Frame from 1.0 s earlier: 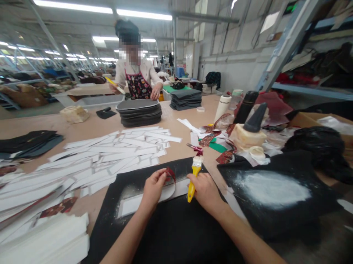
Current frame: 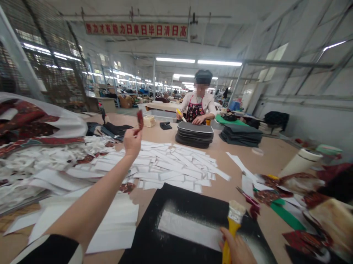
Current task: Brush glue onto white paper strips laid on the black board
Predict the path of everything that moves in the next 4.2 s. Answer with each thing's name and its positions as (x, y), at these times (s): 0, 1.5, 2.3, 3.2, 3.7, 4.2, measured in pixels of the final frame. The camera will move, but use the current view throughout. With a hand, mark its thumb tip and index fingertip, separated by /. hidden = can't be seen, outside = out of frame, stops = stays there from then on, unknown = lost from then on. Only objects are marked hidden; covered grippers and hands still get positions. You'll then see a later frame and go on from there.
yellow-handled glue brush: (232, 229) (183, 206) (240, 225) (141, 229) (133, 234) (153, 225)
white paper strip: hidden hidden hidden (90, 243) (96, 241) (104, 237)
left hand: (141, 133)/(142, 132) (168, 244)/(169, 239) (158, 246)/(164, 238) (122, 242)/(125, 245) unknown
right hand: (222, 240)/(220, 228) (177, 204)/(179, 209) (227, 225)/(229, 222) (138, 234)/(131, 229) (134, 241)/(126, 237) (127, 263)/(140, 224)

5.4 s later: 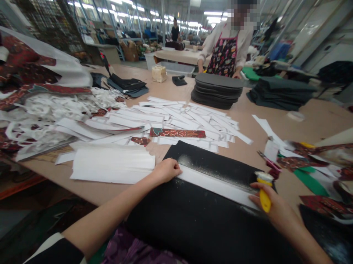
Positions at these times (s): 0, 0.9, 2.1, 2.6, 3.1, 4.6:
yellow-handled glue brush: (264, 192) (262, 191) (211, 167) (183, 157) (271, 188) (271, 199)
white paper strip: (215, 187) (206, 183) (206, 182) (206, 182) (206, 182) (194, 179)
left hand: (180, 171)/(178, 173) (180, 169)/(177, 170) (202, 197)/(206, 188) (203, 198)/(206, 190) (202, 194)/(205, 189) (250, 187)/(246, 190)
right hand: (251, 195)/(252, 188) (265, 203)/(253, 190) (207, 166)/(206, 166) (181, 156)/(184, 158) (261, 180)/(265, 188) (261, 198)/(261, 188)

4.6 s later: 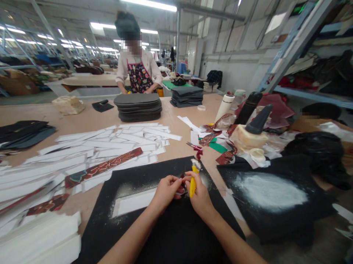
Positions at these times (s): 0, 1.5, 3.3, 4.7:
yellow-handled glue brush: (194, 178) (195, 177) (188, 180) (183, 182)
red patterned strip with white backing: (148, 199) (174, 186) hidden hidden
white paper strip: (147, 201) (172, 191) hidden hidden
left hand: (181, 178)/(182, 182) (173, 178)/(177, 178) (96, 155)/(98, 149) (125, 203)/(130, 188)
right hand: (188, 183)/(186, 174) (193, 188)/(185, 177) (182, 193)/(180, 185) (177, 192)/(174, 184)

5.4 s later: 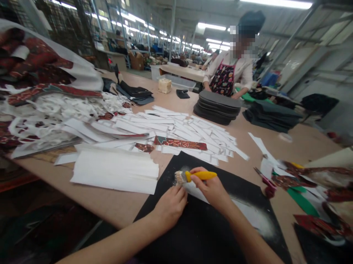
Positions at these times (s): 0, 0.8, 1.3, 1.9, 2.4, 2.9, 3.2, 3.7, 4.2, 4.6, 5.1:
yellow-handled glue brush: (194, 176) (287, 216) (277, 221) (177, 193) (159, 192) (160, 186) (164, 188) (157, 191) (201, 183) (262, 213) (264, 208)
white paper strip: hidden hidden hidden hidden hidden hidden (112, 184) (123, 178) (143, 167) (223, 191) (217, 200)
left hand: (187, 201)/(189, 193) (187, 200)/(189, 195) (188, 199)/(191, 195) (150, 194)/(151, 190) (147, 196)/(150, 192) (152, 194)/(150, 196) (147, 191)/(149, 196) unknown
right hand: (196, 175)/(194, 175) (272, 206)/(274, 214) (284, 222)/(280, 226) (178, 198)/(169, 196) (155, 191)/(149, 183) (157, 184)/(157, 183) (160, 190)/(154, 183) (156, 195)/(150, 192) (178, 199)/(185, 176) (248, 217)/(247, 206) (251, 212)/(251, 205)

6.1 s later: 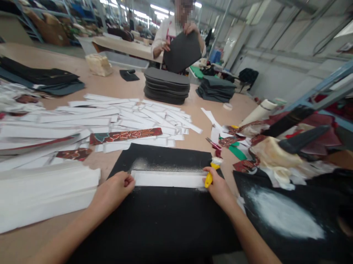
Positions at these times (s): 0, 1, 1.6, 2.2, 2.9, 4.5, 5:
yellow-handled glue brush: (212, 171) (173, 176) (235, 182) (125, 174) (197, 164) (207, 182) (193, 177)
red patterned strip with white backing: (168, 175) (168, 175) (168, 175) (168, 175) (168, 175) (134, 139) (34, 58)
white paper strip: (168, 180) (167, 181) (167, 181) (167, 181) (167, 181) hidden (43, 63)
left hand: (132, 182)/(130, 186) (143, 193)/(150, 185) (141, 194)/(151, 185) (154, 197)/(157, 188) (148, 197)/(157, 187) (127, 134)/(127, 133) (32, 70)/(39, 70)
right hand: (208, 180)/(204, 171) (172, 175)/(169, 172) (228, 176)/(227, 178) (121, 171)/(126, 171) (188, 161)/(192, 164) (206, 189)/(197, 182) unknown

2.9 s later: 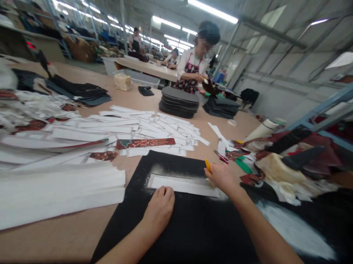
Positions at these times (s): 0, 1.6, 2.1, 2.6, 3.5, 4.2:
yellow-handled glue brush: (210, 172) (218, 190) (208, 184) (195, 176) (234, 180) (132, 187)
red patterned strip with white backing: (183, 183) (158, 146) (104, 86) hidden hidden hidden
white paper strip: (183, 187) hidden (104, 86) hidden hidden hidden
left hand: (167, 199)/(173, 191) (154, 141)/(154, 141) (100, 92)/(103, 92) (155, 185)/(157, 185) (152, 197)/(160, 191) (114, 203)/(115, 200)
right hand: (202, 169)/(205, 172) (218, 197)/(210, 189) unknown

